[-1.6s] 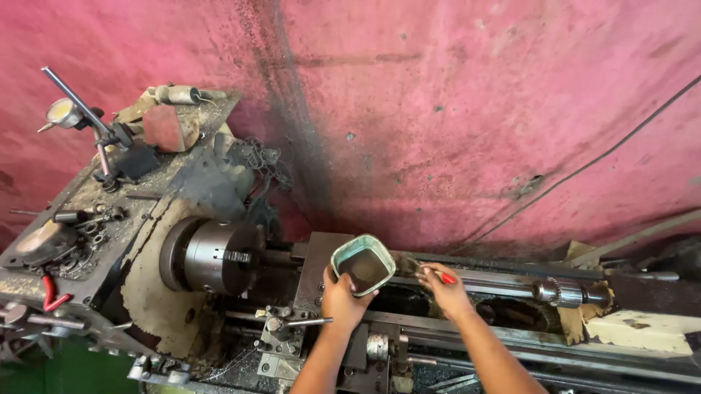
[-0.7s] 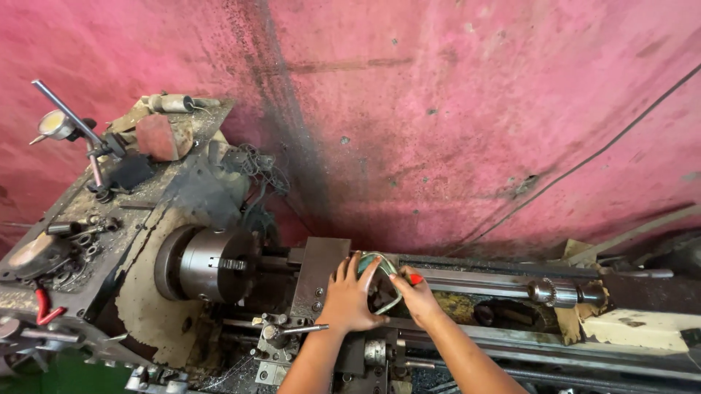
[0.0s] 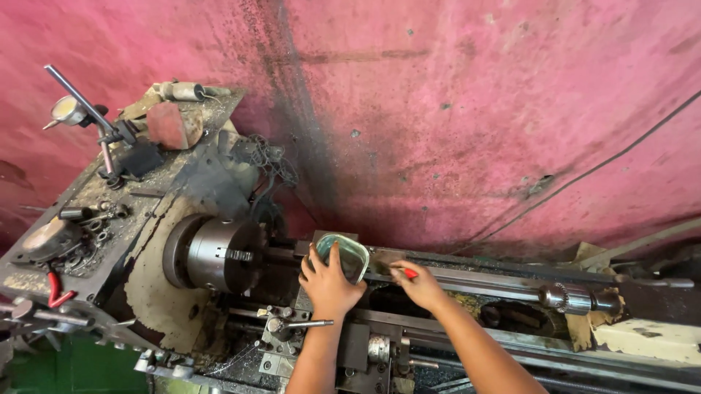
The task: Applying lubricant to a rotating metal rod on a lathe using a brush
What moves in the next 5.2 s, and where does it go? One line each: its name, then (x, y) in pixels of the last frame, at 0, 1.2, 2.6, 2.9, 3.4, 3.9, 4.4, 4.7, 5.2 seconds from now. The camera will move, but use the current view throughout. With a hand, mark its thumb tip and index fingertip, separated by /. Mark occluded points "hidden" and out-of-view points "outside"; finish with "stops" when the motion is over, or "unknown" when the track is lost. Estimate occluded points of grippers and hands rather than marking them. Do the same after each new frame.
small square pale green plastic container: (341, 259) (353, 272) (349, 269) (342, 267) (343, 268) (335, 269) (335, 270) (339, 271) (333, 270)
small paintbrush with red-tipped handle: (395, 268) (434, 292) (429, 282) (400, 255) (408, 276) (402, 277) (397, 263) (402, 289) (392, 254)
left hand: (359, 285)/(335, 245) (371, 300)/(350, 258) (371, 293)/(344, 259) (363, 289)/(338, 261) (363, 288)/(340, 264) (360, 286)/(330, 263) (361, 286)/(328, 263) (366, 287)/(333, 264) (361, 286)/(325, 260)
right hand: (392, 277)/(389, 267) (444, 308)/(427, 297) (435, 294)/(426, 282) (400, 268)/(391, 256) (409, 286)/(400, 277) (399, 293)/(391, 276) (401, 277)/(387, 258) (407, 308)/(394, 286) (389, 254)/(388, 249)

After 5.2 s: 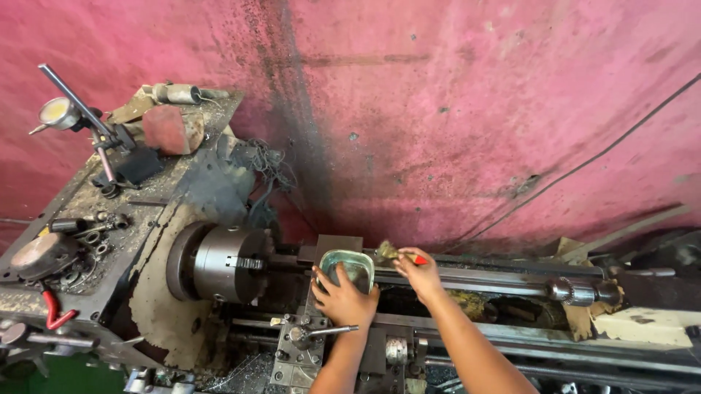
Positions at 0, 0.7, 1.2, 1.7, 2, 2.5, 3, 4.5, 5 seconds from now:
small paintbrush with red-tipped handle: (402, 256) (407, 259) (434, 263) (424, 272) (439, 275) (412, 282) (388, 274) (388, 243) (401, 269)
right hand: (399, 256)/(398, 252) (402, 265)/(402, 255) (431, 262)/(428, 259) (415, 271)/(420, 274) (432, 266)/(436, 279) (405, 283)/(406, 280) (386, 283)/(385, 269) (385, 251)/(383, 241) (396, 275)/(395, 264)

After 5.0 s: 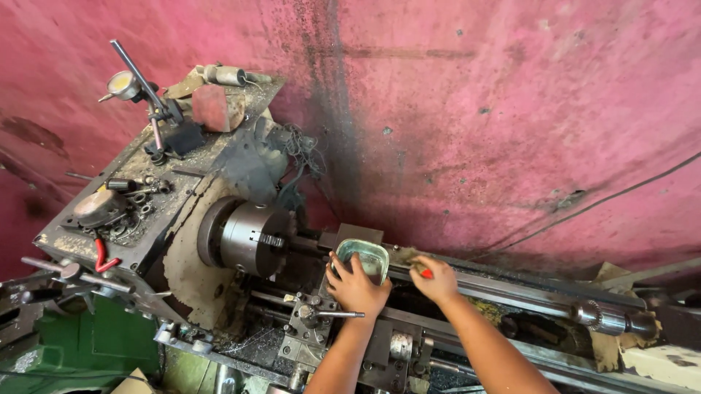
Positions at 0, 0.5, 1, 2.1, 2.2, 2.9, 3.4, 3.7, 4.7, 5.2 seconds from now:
small square pale green plastic container: (361, 263) (362, 264) (363, 264) (364, 263) (363, 263) (386, 269) (413, 274) stops
small paintbrush with red-tipped handle: (417, 266) (406, 271) (416, 262) (421, 279) (411, 276) (454, 286) (459, 289) (471, 281) (504, 300) (541, 298)
left hand: (383, 282)/(355, 256) (384, 282)/(356, 257) (383, 283)/(357, 257) (385, 283)/(358, 257) (385, 283)/(358, 257) (400, 295)/(382, 262) (428, 305)/(411, 263) (427, 308)/(408, 267) (434, 310)/(417, 268) (430, 308)/(411, 269)
right hand: (411, 271)/(412, 260) (401, 274)/(402, 264) (407, 264)/(410, 258) (406, 278)/(406, 272) (399, 284)/(400, 275) (447, 282)/(451, 281) (455, 289)/(455, 284) (463, 284)/(463, 276) (495, 300)/(499, 291) (532, 294)/(541, 291)

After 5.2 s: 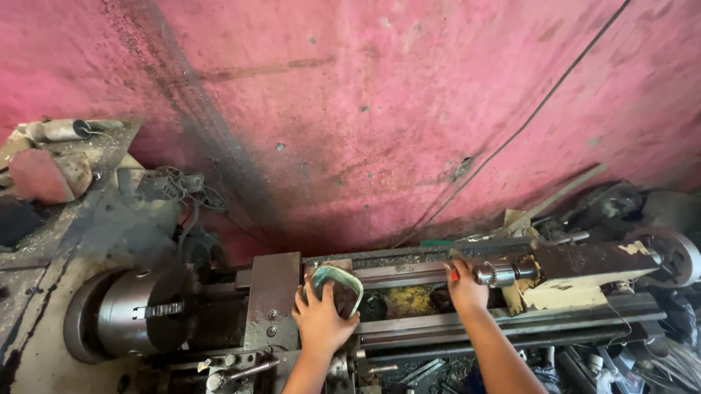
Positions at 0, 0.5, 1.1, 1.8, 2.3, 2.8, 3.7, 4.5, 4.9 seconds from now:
small paintbrush with red-tipped handle: (453, 268) (420, 274) (413, 264) (415, 269) (388, 275) (419, 274) (376, 292) (378, 274) (382, 271)
right hand: (446, 268)/(452, 262) (416, 276)/(420, 271) (404, 261)/(407, 260) (411, 266)/(412, 267) (383, 275)/(382, 273) (415, 272)/(415, 269) (376, 295)/(372, 282) (372, 274)/(370, 272) (376, 271)/(374, 269)

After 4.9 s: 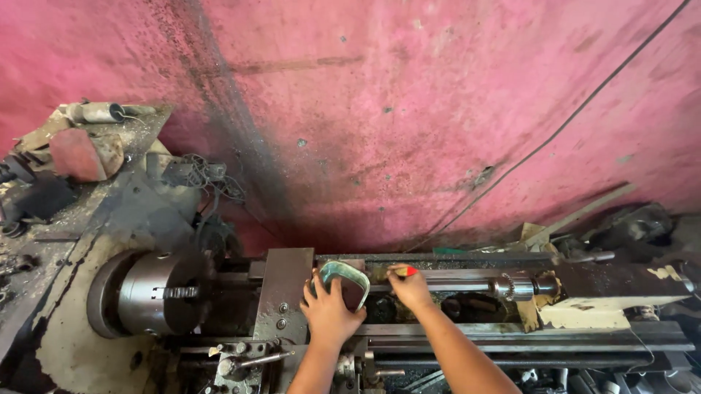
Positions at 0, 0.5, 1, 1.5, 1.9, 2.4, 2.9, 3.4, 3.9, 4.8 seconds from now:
small paintbrush with red-tipped handle: (396, 273) (440, 272) (442, 278) (440, 278) (417, 283) (437, 274) (440, 281) (469, 275) (413, 282) (399, 268)
right hand: (390, 272)/(388, 270) (436, 272)/(435, 268) (439, 279)/(439, 274) (438, 278)/(437, 273) (412, 283)/(411, 278) (434, 270)/(432, 277) (440, 283)/(442, 277) (468, 288)/(467, 278) (414, 285)/(412, 283) (393, 268)/(390, 266)

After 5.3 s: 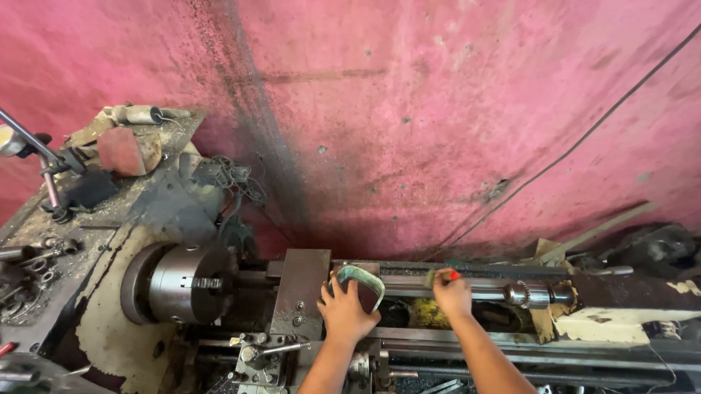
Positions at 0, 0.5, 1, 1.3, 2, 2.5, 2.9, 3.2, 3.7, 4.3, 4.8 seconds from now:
small paintbrush with red-tipped handle: (441, 277) (429, 284) (443, 280) (437, 285) (426, 288) (472, 276) (461, 266) (443, 269) (471, 271) (454, 276) (429, 271)
right hand: (438, 273)/(440, 283) (423, 286)/(419, 281) (438, 278)/(436, 275) (433, 289)/(431, 281) (421, 290)/(419, 284) (471, 279)/(478, 273) (459, 279)/(469, 269) (437, 272)/(441, 268) (471, 282)/(476, 272) (453, 272)/(450, 274) (428, 267)/(430, 267)

